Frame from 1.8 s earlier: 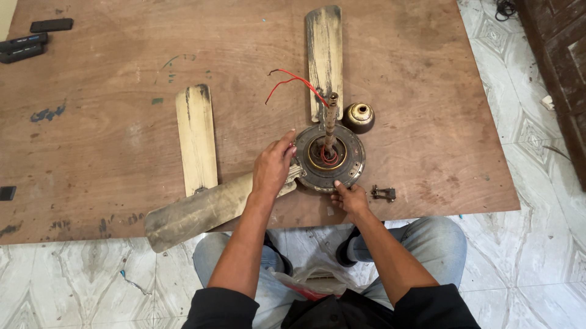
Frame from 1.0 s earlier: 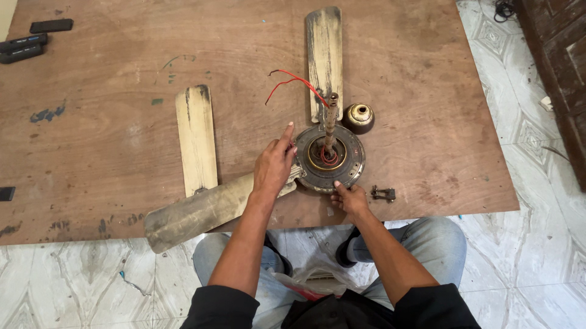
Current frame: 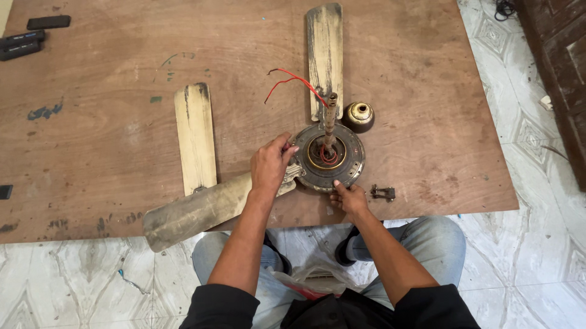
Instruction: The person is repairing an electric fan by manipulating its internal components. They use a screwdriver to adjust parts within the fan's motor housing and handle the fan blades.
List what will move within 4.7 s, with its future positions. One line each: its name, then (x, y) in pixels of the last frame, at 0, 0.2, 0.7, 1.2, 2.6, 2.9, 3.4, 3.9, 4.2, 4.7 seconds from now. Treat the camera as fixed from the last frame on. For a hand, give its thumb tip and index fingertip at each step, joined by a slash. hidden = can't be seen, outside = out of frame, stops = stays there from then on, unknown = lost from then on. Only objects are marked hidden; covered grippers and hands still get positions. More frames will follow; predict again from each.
left hand: (297, 149)/(290, 136) (297, 151)/(287, 133) (295, 154)/(291, 148) (294, 157)/(292, 145) (295, 151)/(295, 138) (294, 158)/(293, 144) (288, 184)/(273, 172) (290, 181)/(276, 175) (295, 176)/(285, 168) (300, 178)/(287, 172)
right hand: (336, 182)/(336, 186) (334, 182)/(333, 191) (288, 155)/(290, 138) (289, 150)/(286, 138) (294, 143)/(292, 131) (294, 145)/(292, 131) (293, 149)/(291, 136) stops

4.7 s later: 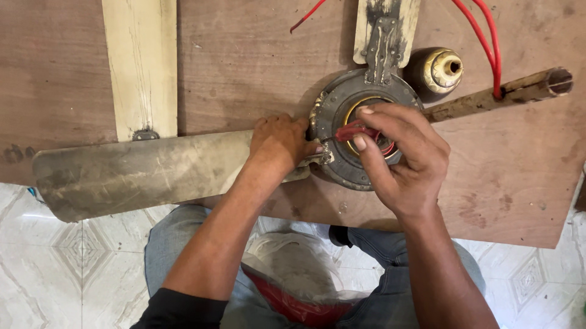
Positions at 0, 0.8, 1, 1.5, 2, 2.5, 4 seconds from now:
right hand: (359, 136)/(367, 113) (349, 143)/(359, 125) (351, 145)/(354, 127) (349, 145)/(352, 126) (349, 149)/(356, 127) (347, 150)/(353, 128) (352, 146)/(355, 124)

